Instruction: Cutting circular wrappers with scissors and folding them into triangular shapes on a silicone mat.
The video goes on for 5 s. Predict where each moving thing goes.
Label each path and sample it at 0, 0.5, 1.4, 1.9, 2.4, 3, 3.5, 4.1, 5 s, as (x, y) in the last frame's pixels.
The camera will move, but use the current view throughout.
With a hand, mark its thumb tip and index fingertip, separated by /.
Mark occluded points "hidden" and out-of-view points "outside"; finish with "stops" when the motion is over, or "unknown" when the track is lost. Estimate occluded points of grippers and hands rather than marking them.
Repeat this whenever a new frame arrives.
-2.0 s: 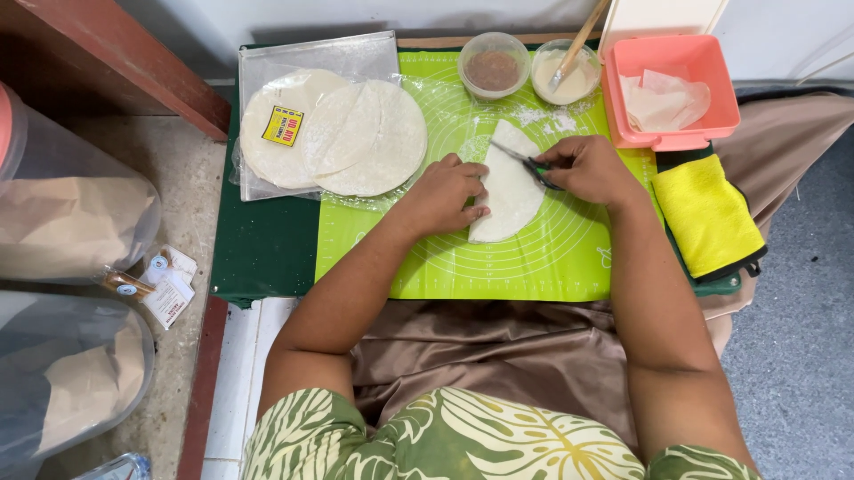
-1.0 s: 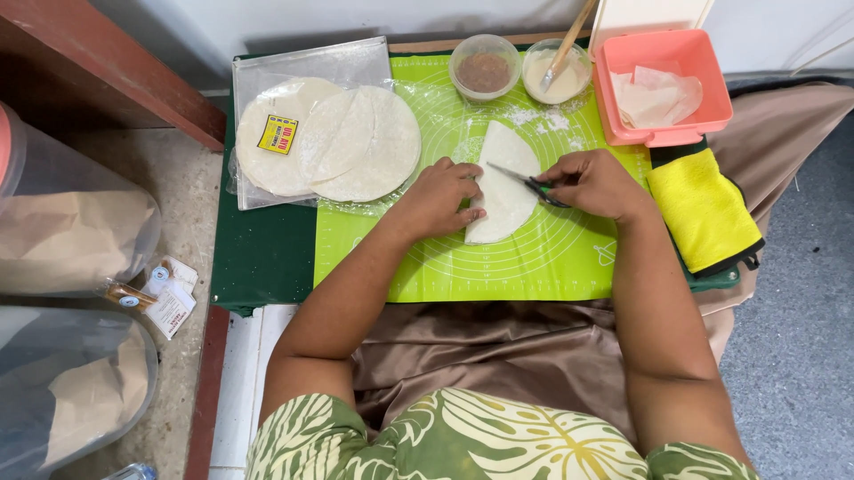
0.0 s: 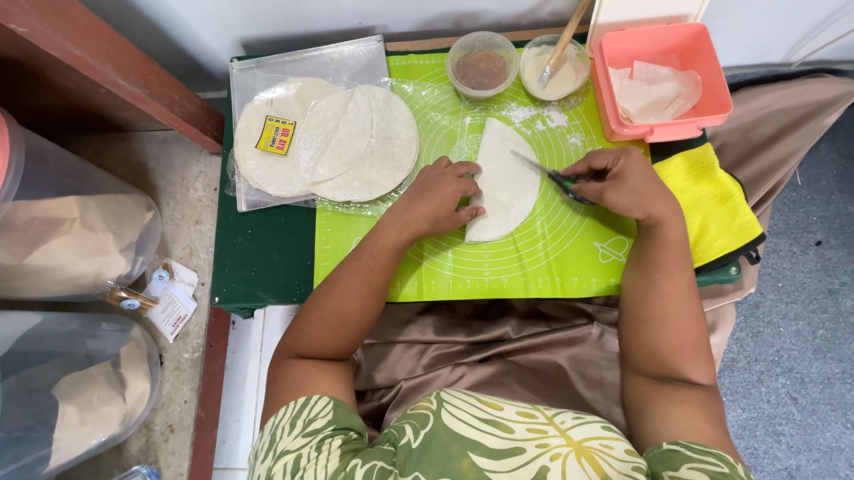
scissors with black and green handles: (552, 175) (557, 189) (562, 189) (565, 171) (538, 179) (530, 173) (524, 172) (536, 154) (550, 142)
left hand: (478, 210)/(477, 200) (479, 212)/(476, 200) (478, 212)/(476, 201) (478, 212)/(475, 199) (479, 212)/(476, 200) (479, 212)/(476, 200) (478, 212)/(477, 198) (479, 212)/(476, 199) (475, 163)/(474, 168)
right hand: (571, 191)/(565, 173) (580, 202)/(572, 185) (587, 203)/(578, 186) (584, 189)/(578, 170) (556, 194)/(550, 177) (545, 189)/(538, 172) (542, 188)/(535, 170) (545, 172)/(542, 152) (563, 161)/(559, 142)

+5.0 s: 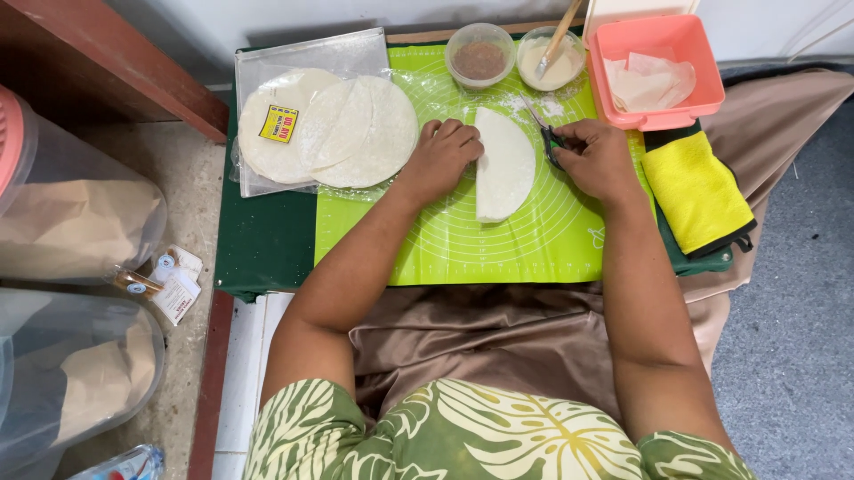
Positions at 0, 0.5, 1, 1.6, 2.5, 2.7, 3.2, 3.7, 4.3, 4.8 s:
scissors with black and green handles: (546, 131) (548, 133) (546, 135) (540, 137) (526, 177) (526, 169) (557, 159) (566, 139) (559, 134) (559, 134)
left hand: (473, 152)/(471, 158) (462, 159)/(462, 155) (480, 188)/(481, 180) (492, 201)/(490, 195) (496, 211)/(485, 207) (497, 211)/(486, 205) (491, 207)/(486, 202) (490, 196)/(491, 192) (489, 191)/(490, 189) (471, 172)/(479, 168)
right hand: (558, 150)/(554, 131) (560, 152)/(557, 130) (558, 154)/(555, 134) (554, 158)/(551, 138) (544, 192)/(538, 178) (541, 183)/(533, 170) (577, 176)/(570, 160) (585, 157)/(577, 141) (507, 197)/(508, 173) (529, 162)/(526, 162)

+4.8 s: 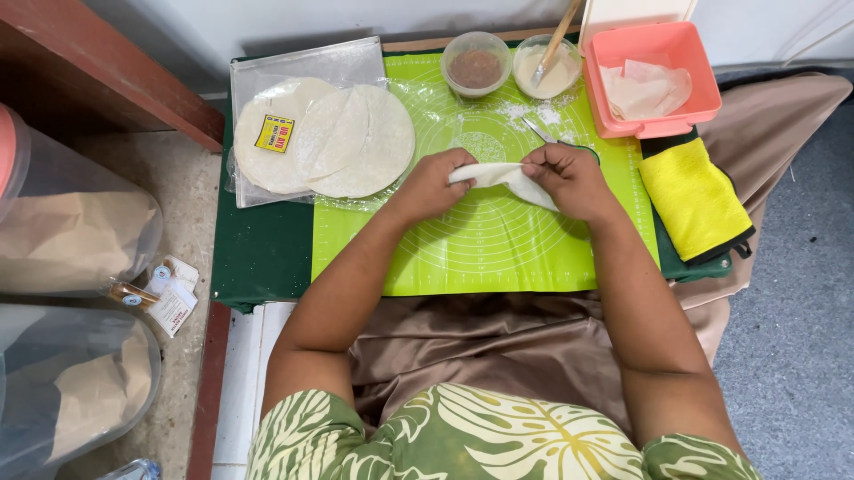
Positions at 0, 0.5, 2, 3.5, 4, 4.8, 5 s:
scissors with black and green handles: (551, 140) (551, 140) (553, 145) (522, 181) (529, 163) (515, 165) (516, 163)
white half-moon folded wrapper: (504, 179) (502, 193) (463, 142) (433, 125) (421, 122) (441, 127) (440, 125)
left hand: (468, 181)/(476, 176) (480, 156)/(474, 151) (443, 134)/(441, 123) (419, 138)/(406, 108) (413, 131)/(399, 100) (424, 132)/(411, 105) (423, 132)/(407, 103)
right hand: (526, 170)/(523, 170) (508, 181)/(501, 164) (560, 141)/(563, 130) (553, 193)/(548, 178) (547, 185)/(534, 157) (544, 180)/(520, 165) (546, 178)/(525, 166)

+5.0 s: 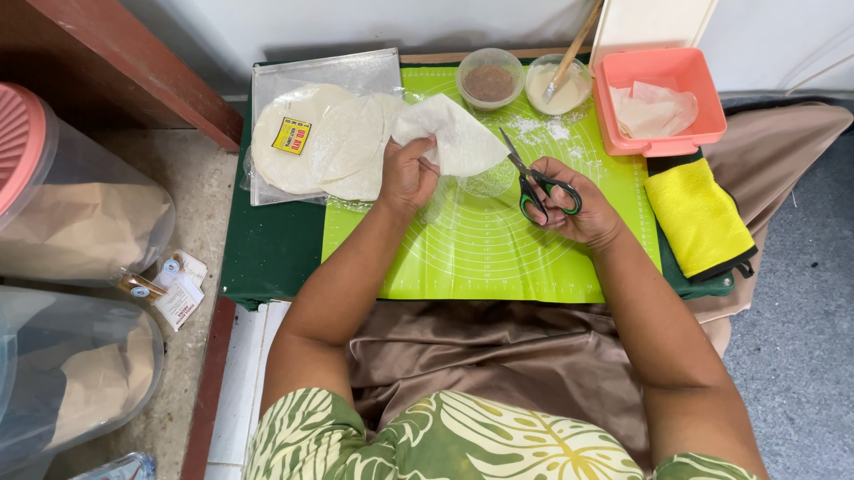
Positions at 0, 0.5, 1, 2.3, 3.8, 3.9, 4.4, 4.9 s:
white half-moon folded wrapper: (452, 135) (451, 133) (451, 136) (454, 138) (467, 144) (467, 145) (474, 151) (475, 152)
left hand: (436, 141)/(422, 113) (435, 140)/(419, 110) (437, 142)/(422, 114) (448, 150)/(436, 122) (456, 157)/(445, 125) (454, 157)/(445, 125) (464, 164)/(455, 132) (464, 166)/(456, 133)

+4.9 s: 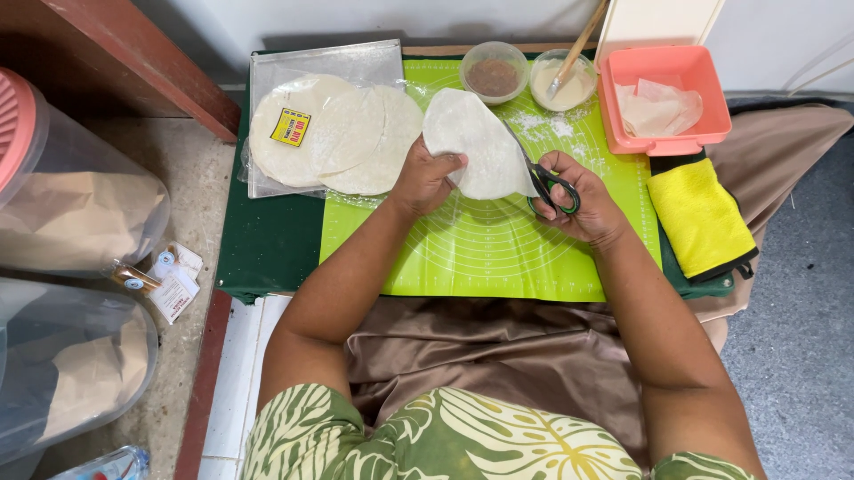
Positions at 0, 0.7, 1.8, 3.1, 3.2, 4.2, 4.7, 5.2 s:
scissors with black and green handles: (532, 168) (534, 168) (534, 168) (516, 181) stops
white half-moon folded wrapper: (478, 147) (483, 153) (489, 161) (470, 161) (471, 161) (474, 163) (484, 173) (480, 174)
left hand: (466, 160)/(459, 127) (476, 168)/(471, 132) (486, 178)/(482, 141) (460, 136)/(457, 125) (461, 136)/(459, 128) (474, 142)/(469, 132) (487, 150)/(484, 138) (477, 141)/(480, 127)
right hand: (552, 192)/(544, 169) (560, 184)/(540, 168) (552, 187)/(540, 168) (536, 203)/(534, 176) (537, 204)/(534, 178) (537, 207)/(534, 178) (539, 205)/(534, 177) (531, 208)/(533, 180)

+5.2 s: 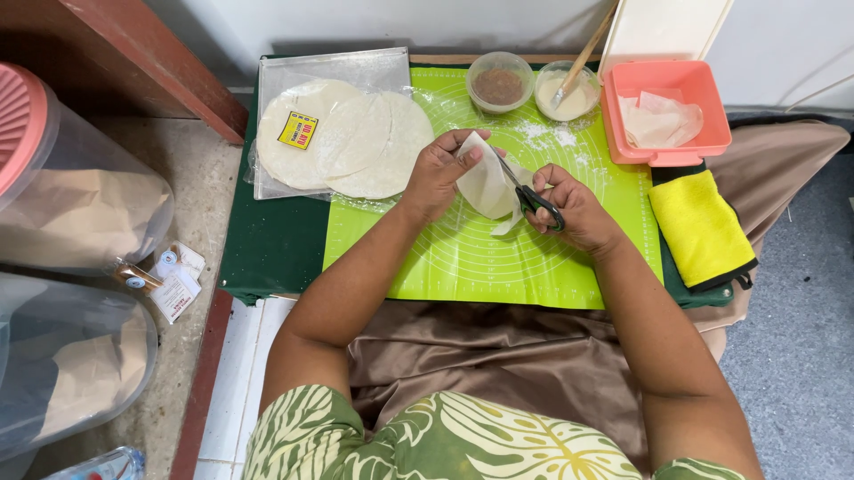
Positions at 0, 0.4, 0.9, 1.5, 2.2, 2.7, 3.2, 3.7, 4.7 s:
scissors with black and green handles: (519, 188) (519, 187) (520, 184) (517, 184) (553, 157) (546, 158) (547, 152) stops
left hand: (485, 148)/(488, 134) (484, 150)/(485, 150) (491, 156)/(492, 159) (497, 164)/(496, 166) (479, 150)/(479, 144) (489, 166)/(492, 159) (480, 153)/(484, 146) (449, 142)/(450, 135) (460, 170)/(462, 159)
right hand: (536, 214)/(538, 187) (540, 214)/(538, 185) (538, 211)/(538, 186) (535, 213)/(536, 188) (554, 180)/(564, 168) (526, 194)/(540, 149) (515, 204)/(513, 188) (535, 172)/(541, 171) (505, 205)/(500, 203)

